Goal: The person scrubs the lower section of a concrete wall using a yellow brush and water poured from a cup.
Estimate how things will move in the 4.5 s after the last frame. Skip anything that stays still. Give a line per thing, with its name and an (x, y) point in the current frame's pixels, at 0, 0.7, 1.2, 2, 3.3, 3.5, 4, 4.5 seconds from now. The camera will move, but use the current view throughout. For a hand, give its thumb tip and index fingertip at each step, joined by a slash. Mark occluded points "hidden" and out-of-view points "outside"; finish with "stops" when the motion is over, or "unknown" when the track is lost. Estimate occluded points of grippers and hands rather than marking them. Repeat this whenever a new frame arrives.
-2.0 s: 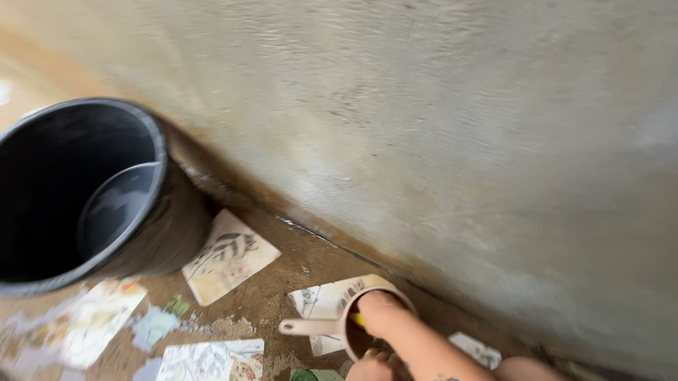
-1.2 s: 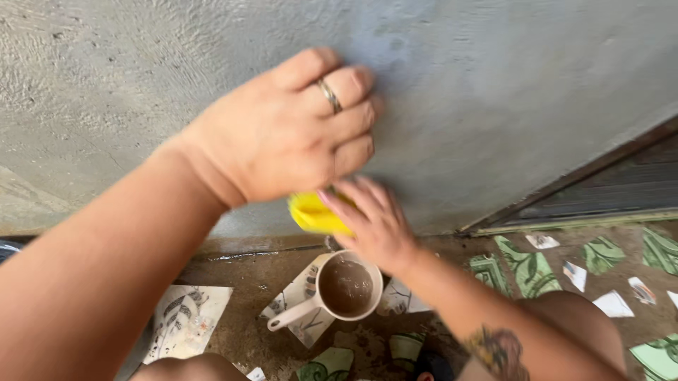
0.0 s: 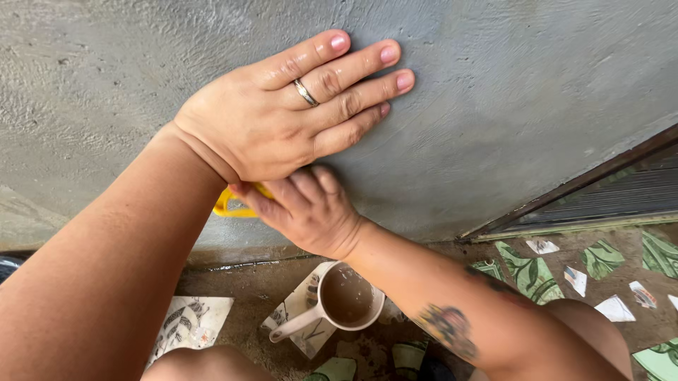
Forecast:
yellow scrub brush: (254, 199) (343, 227) (325, 232) (352, 169) (365, 255) (333, 297) (357, 311) (358, 283)
beige plastic dipper cup with handle: (351, 295) (351, 295) (351, 295) (351, 295) (351, 295) (351, 295) (364, 311) (374, 313)
left hand: (343, 128)/(380, 94) (340, 122)/(366, 91) (338, 126)/(362, 92) (335, 109)/(364, 76) (335, 106)/(355, 82) (335, 104)/(350, 80) (328, 105)/(344, 83) (329, 106)/(347, 84)
right hand: (267, 202)/(250, 184) (352, 231)/(331, 219) (335, 232)/(308, 218) (374, 183)/(368, 168) (377, 264)/(356, 239) (342, 314)/(327, 282) (365, 338)/(375, 314) (376, 333)/(360, 312)

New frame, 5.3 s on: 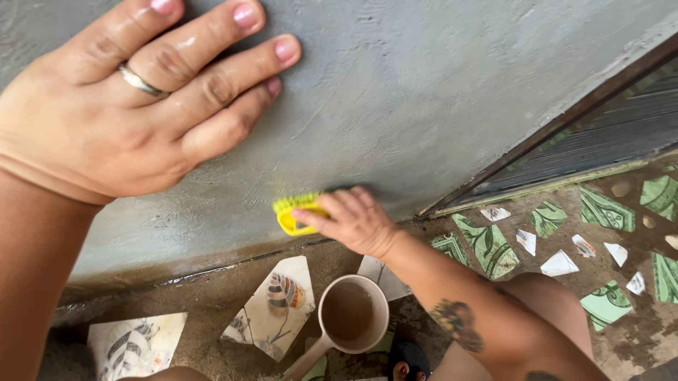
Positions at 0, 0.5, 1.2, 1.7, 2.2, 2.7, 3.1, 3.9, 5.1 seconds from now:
yellow scrub brush: (308, 213) (331, 213) (376, 186) (359, 220) (332, 237) (322, 240) (355, 230) (379, 234) (405, 221)
left hand: (230, 109)/(253, 70) (244, 108)/(264, 64) (282, 106)/(301, 75) (408, 114)/(436, 72) (408, 104)/(430, 72) (404, 103)/(426, 70) (406, 103)/(426, 70) (403, 100)/(425, 67) (356, 113)/(377, 99)
right hand: (315, 216)/(290, 209) (335, 212)/(324, 202) (393, 176)/(382, 180) (376, 217)/(353, 216) (350, 233)/(336, 235) (346, 236)/(329, 237) (366, 229)/(349, 231) (392, 231)/(373, 232) (417, 218)/(411, 219)

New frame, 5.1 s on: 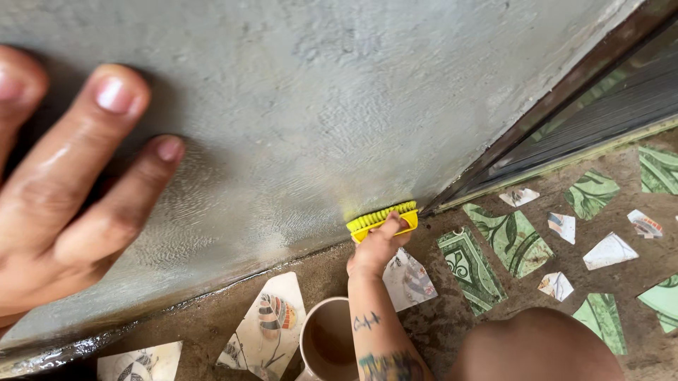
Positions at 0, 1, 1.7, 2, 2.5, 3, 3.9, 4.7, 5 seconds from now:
yellow scrub brush: (382, 222) (407, 223) (354, 253) (366, 235) (371, 228) (327, 331) (350, 225) (312, 251) (390, 221)
left hand: (137, 168)/(146, 147) (130, 179)/(149, 166) (167, 161)/(180, 141) (180, 147)/(194, 110) (171, 147)/(175, 91) (107, 180)/(83, 125) (112, 183)/(112, 131) (151, 163)/(159, 129) (153, 164)/(159, 132)
right hand: (396, 219)/(392, 219) (414, 213)/(416, 222) (369, 241)/(352, 247) (387, 226)/(355, 240) (389, 216)/(362, 228) (307, 337)/(314, 304) (332, 229)/(375, 212) (333, 248)/(319, 248) (406, 218)/(386, 216)

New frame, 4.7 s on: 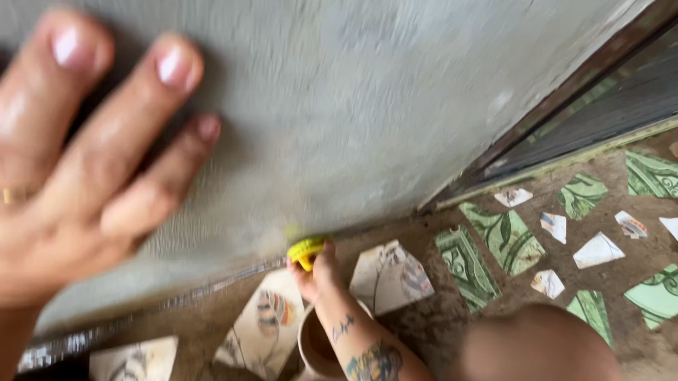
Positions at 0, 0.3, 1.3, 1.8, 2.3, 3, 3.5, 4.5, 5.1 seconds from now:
yellow scrub brush: (308, 251) (388, 222) (357, 235) (341, 326) (243, 296) (175, 276) (218, 276) (234, 254) (169, 281)
beige plastic dipper cup with handle: (335, 339) (335, 339) (335, 339) (335, 339) (292, 355) outside stops
left hand: (174, 138)/(185, 103) (173, 140)/(183, 107) (174, 149)/(174, 111) (267, 334)/(262, 300) outside outside outside outside (48, 346)/(69, 316)
right hand: (330, 248)/(315, 247) (403, 220)/(384, 217) (372, 223)/(355, 229) (331, 342)/(343, 321) (266, 320)/(220, 288) (209, 276)/(168, 279) (245, 277)/(211, 279) (261, 246)/(220, 260) (200, 276)/(154, 288)

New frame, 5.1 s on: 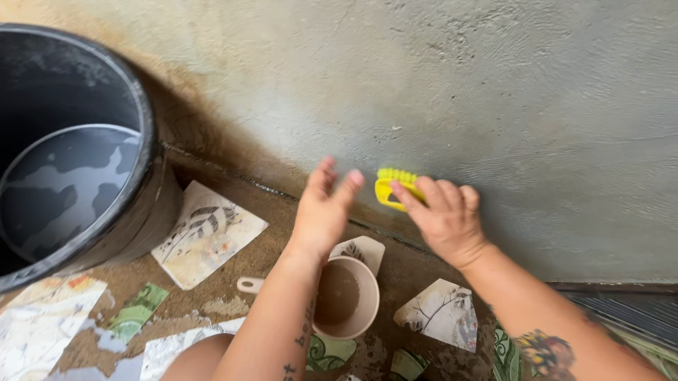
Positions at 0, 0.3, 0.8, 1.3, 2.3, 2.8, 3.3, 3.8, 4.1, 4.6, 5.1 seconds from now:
yellow scrub brush: (405, 190) (467, 250) (477, 235) (421, 232) (395, 219) (378, 209) (355, 284) (401, 216) (334, 200) (321, 194) (338, 202)
left hand: (361, 168)/(330, 151) (332, 132)/(321, 136) (325, 125)/(317, 131) (326, 128)/(330, 117) (341, 150)/(335, 114) (334, 145)/(327, 110) (330, 149)/(331, 110) (344, 153)/(335, 115) (348, 153)/(330, 115) (385, 169)/(344, 121) (365, 166)/(343, 116)
right hand: (424, 205)/(400, 187) (483, 259)/(452, 241) (493, 244)/(471, 225) (446, 248)/(413, 227) (358, 228)/(356, 222) (356, 230)/(354, 212) (363, 304)/(347, 271) (407, 238)/(401, 210) (341, 207)/(349, 183) (323, 203)/(329, 179) (343, 205)/(350, 190)

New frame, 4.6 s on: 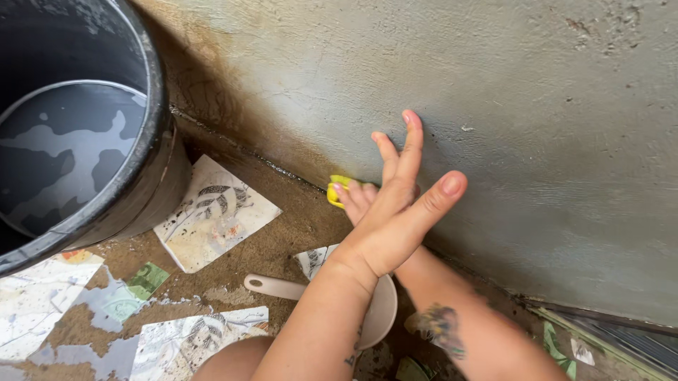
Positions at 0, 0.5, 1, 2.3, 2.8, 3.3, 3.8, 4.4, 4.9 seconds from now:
yellow scrub brush: (347, 194) (365, 204) hidden (441, 238) (440, 246) hidden hidden (408, 235) (346, 290)
left hand: (458, 183)/(401, 120) (451, 181)/(405, 115) (444, 184)/(400, 114) (452, 177)/(400, 110) (452, 176)/(401, 113) (446, 175)/(401, 112) (440, 170)/(398, 111) (440, 171)/(398, 112) (450, 178)/(399, 112)
right hand: (349, 203)/(358, 178) (370, 209)/(379, 193) (398, 232)/(398, 212) (452, 259)/(434, 233) (454, 262)/(430, 238) (406, 238)/(399, 228) (406, 243)/(397, 227) (416, 254)/(406, 230) (344, 304)/(348, 269)

